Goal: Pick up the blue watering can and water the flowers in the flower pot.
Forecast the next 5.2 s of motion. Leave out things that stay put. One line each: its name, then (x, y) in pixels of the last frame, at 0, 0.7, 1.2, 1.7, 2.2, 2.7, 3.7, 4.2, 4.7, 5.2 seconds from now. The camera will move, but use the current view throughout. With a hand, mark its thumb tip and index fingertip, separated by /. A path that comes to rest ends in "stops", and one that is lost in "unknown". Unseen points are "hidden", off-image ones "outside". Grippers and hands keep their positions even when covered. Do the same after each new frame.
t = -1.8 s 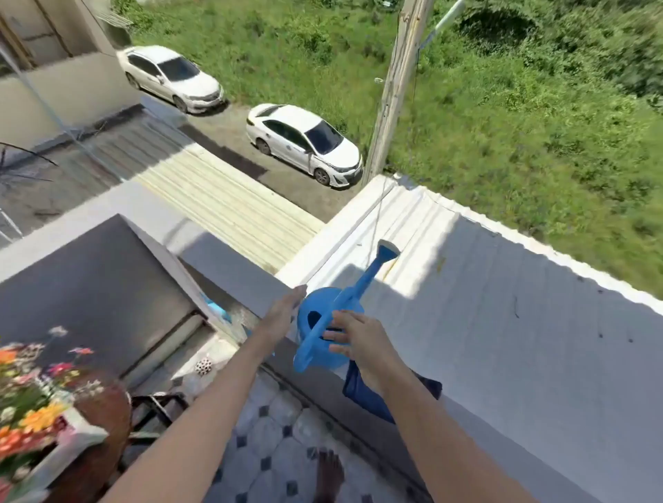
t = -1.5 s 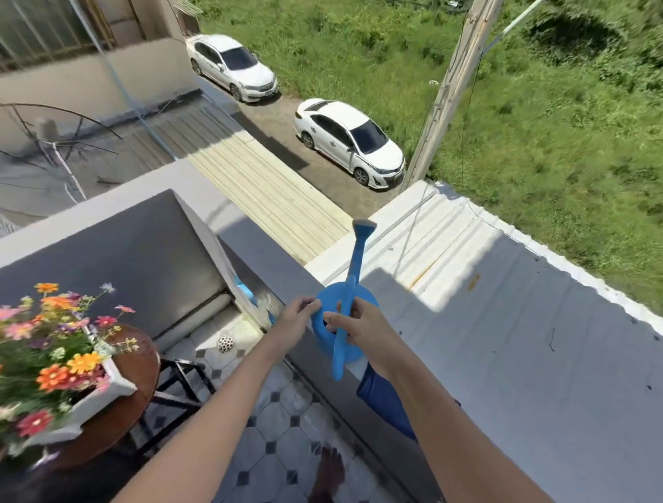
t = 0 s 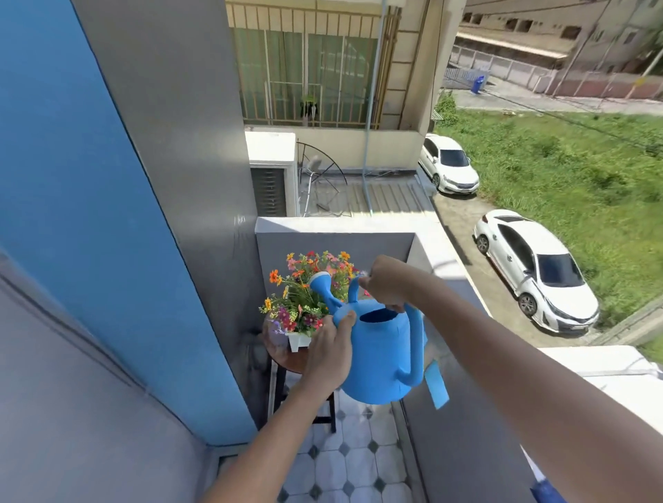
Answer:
blue watering can: (377, 342) (400, 328) (381, 322) (366, 349) (397, 362) (419, 357) (404, 324) (366, 336) (366, 364) (407, 376)
left hand: (350, 310)/(352, 321) (378, 291)/(381, 308) (358, 286)/(359, 304) (336, 316)/(335, 325) (370, 326)/(367, 337) (398, 317)/(392, 325) (382, 291)/(380, 302) (343, 304)/(340, 316) (336, 333)/(333, 337) (383, 340)/(380, 342)
right hand: (381, 290)/(375, 273) (389, 266)/(401, 275) (369, 261)/(380, 269) (340, 279)/(357, 291) (378, 290)/(388, 306) (401, 283)/(421, 303) (397, 257)/(401, 264) (348, 270)/(364, 280) (345, 294)/(357, 305) (395, 301)/(402, 316)

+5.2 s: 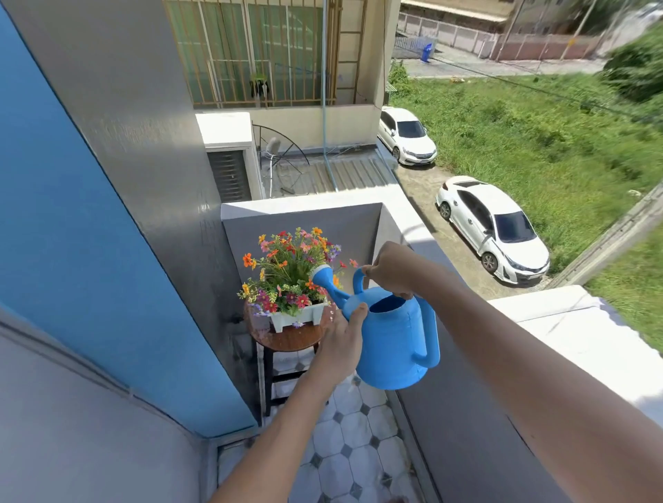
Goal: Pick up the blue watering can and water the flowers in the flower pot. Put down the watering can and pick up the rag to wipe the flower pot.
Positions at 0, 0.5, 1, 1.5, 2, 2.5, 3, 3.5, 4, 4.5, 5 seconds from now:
blue watering can: (390, 333) (381, 321) (398, 306) (485, 305) (502, 312) (497, 311) stops
dark blue rag: (521, 422) (521, 422) (521, 422) (521, 422) (521, 422) (521, 422) (521, 422) (571, 440) (485, 354) (373, 315) (350, 298)
left hand: (364, 301)/(361, 306) (362, 293)/(358, 298) (398, 278)/(389, 282) (488, 282)/(483, 294) (502, 283)/(493, 299) (507, 269)/(505, 275) (593, 368)/(594, 366) (527, 436)/(543, 432) (477, 343)/(474, 329) (315, 313)/(318, 323) (303, 309)/(314, 306)
right hand: (371, 264)/(380, 276) (369, 256)/(382, 275) (417, 260)/(411, 274) (518, 283)/(505, 287) (525, 290)/(514, 286) (525, 292)/(524, 287) (581, 445)/(576, 424) (545, 466)/(572, 455) (489, 367)/(483, 365) (388, 312)/(381, 316) (361, 298)/(354, 304)

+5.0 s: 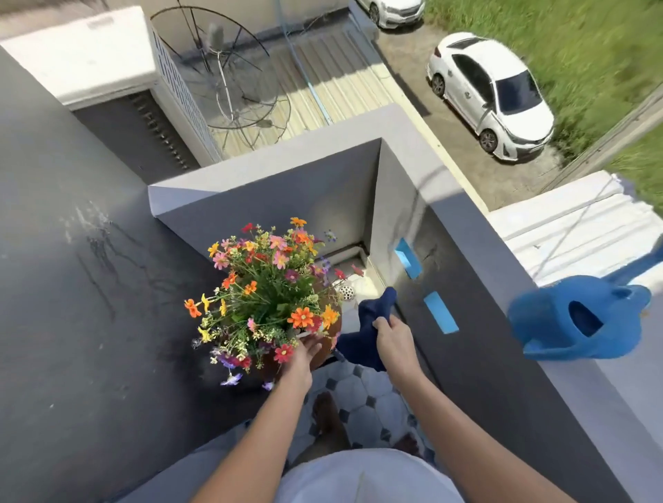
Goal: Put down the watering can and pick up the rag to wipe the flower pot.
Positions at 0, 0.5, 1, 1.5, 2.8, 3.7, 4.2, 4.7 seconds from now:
white pot of colorful flowers: (269, 296) (252, 258) (242, 233) (221, 220) (206, 198) (186, 193) (206, 192) (197, 181)
dark blue rag: (365, 332) (322, 301) (339, 237) (327, 195) (352, 204) (325, 236) (338, 161) (337, 201)
left hand: (300, 341)/(314, 335) (275, 304)/(282, 304) (271, 286)/(287, 288) (262, 277)/(279, 275) (269, 263)/(281, 262) (254, 250)/(268, 249) (271, 261)/(281, 264) (257, 260)/(273, 255)
right hand: (379, 325)/(370, 331) (314, 315)/(309, 330) (334, 220)/(341, 236) (318, 218)/(316, 225) (345, 209)/(351, 227) (318, 258)/(319, 268) (331, 172)/(326, 175) (329, 223)/(324, 235)

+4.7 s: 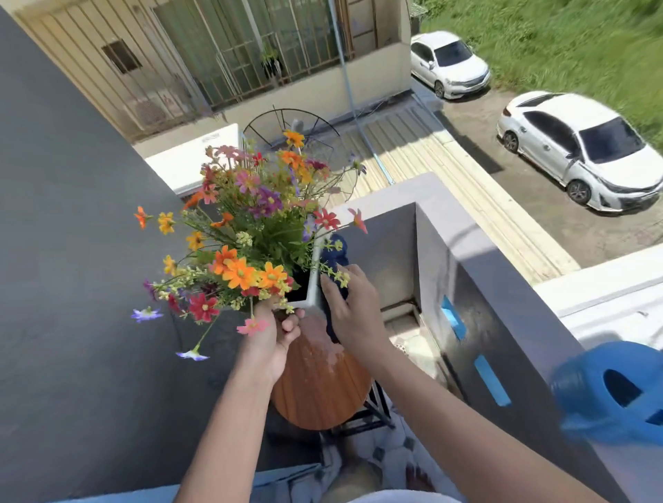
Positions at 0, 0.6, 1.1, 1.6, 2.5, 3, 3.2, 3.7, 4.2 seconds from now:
white pot of colorful flowers: (254, 244) (270, 252) (291, 259) (312, 266) (285, 260) (264, 253) (261, 255) (258, 254) (254, 252)
dark blue rag: (334, 259) (356, 265) (367, 297) (377, 327) (342, 300) (346, 256) (327, 289) (332, 266) (345, 274)
left hand: (276, 304)/(285, 300) (251, 314)/(266, 317) unknown
right hand: (328, 276)/(320, 286) (346, 227)/(357, 252) unknown

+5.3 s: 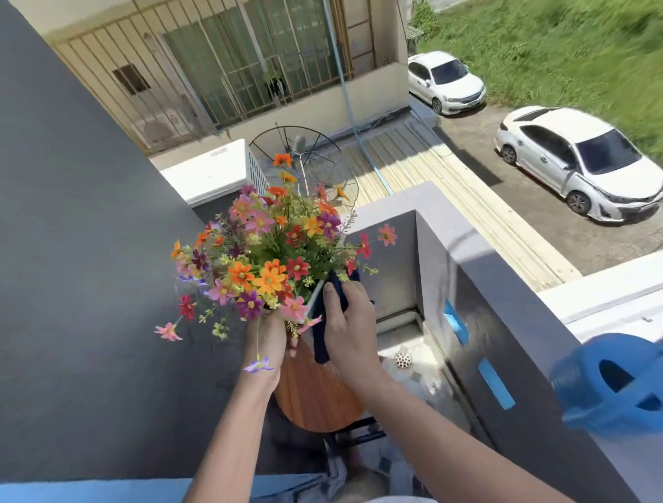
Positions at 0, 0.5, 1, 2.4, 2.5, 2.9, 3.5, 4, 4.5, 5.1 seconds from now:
white pot of colorful flowers: (278, 254) (267, 263) (285, 276) (281, 247) (285, 248) (260, 226) (266, 236) (263, 234) (298, 247) (311, 249)
dark blue rag: (329, 306) (354, 283) (376, 304) (354, 264) (351, 271) (344, 277) (363, 221) (336, 268) (395, 282) (392, 285)
left hand: (288, 308)/(298, 315) (246, 310)/(262, 326) (222, 322)/(235, 326) (304, 299)/(308, 312) (308, 299)/(311, 307) (282, 283)/(280, 286) (294, 294)/(293, 298) (284, 298)/(282, 303) (278, 306)/(277, 310) (278, 284)/(286, 289)
right hand: (331, 286)/(328, 304) (348, 235)/(350, 265) (337, 272)/(351, 272) (356, 233)/(350, 224) (356, 229)/(347, 217) (332, 291)/(333, 263) (351, 240)/(355, 214) (335, 256)/(332, 240) (361, 235)/(362, 252) (378, 239)/(362, 234)

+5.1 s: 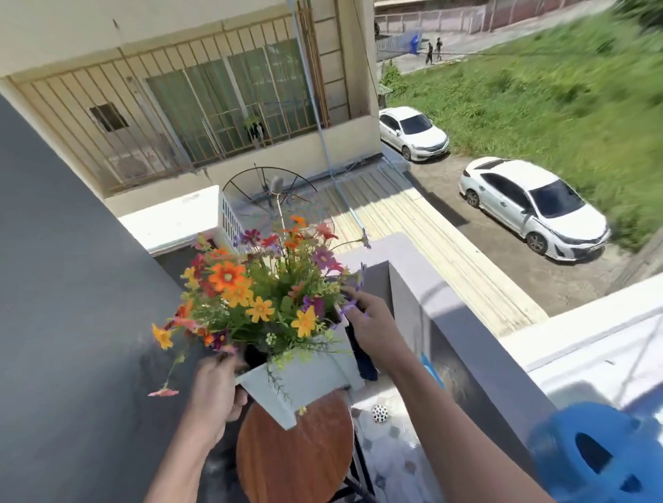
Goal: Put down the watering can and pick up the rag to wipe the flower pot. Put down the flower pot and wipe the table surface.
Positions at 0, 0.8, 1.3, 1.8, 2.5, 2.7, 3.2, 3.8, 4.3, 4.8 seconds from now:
white pot of colorful flowers: (278, 319) (254, 319) (210, 294) (217, 332) (208, 332) (211, 334) (213, 341) (221, 340) (216, 341) (212, 342)
dark blue rag: (363, 358) (348, 373) (322, 383) (268, 415) (299, 389) (266, 460) (327, 390) (314, 445) (294, 394) (308, 404)
left hand: (240, 360)/(248, 368) (221, 363)/(233, 373) (205, 347)/(210, 349) (202, 361)/(205, 365) (198, 360)/(200, 368) (201, 363)/(203, 371) (205, 373)/(208, 380) (211, 370)/(214, 378) (207, 371)/(208, 379) (203, 370)/(205, 377)
right hand: (348, 307)/(332, 302) (321, 316)/(312, 316) (320, 364)/(318, 361) (254, 442)/(254, 427) (285, 410)/(283, 395) (256, 495)/(252, 479) (321, 409)/(320, 394) (312, 476)/(306, 464) (278, 415)/(277, 400) (301, 432)/(299, 417)

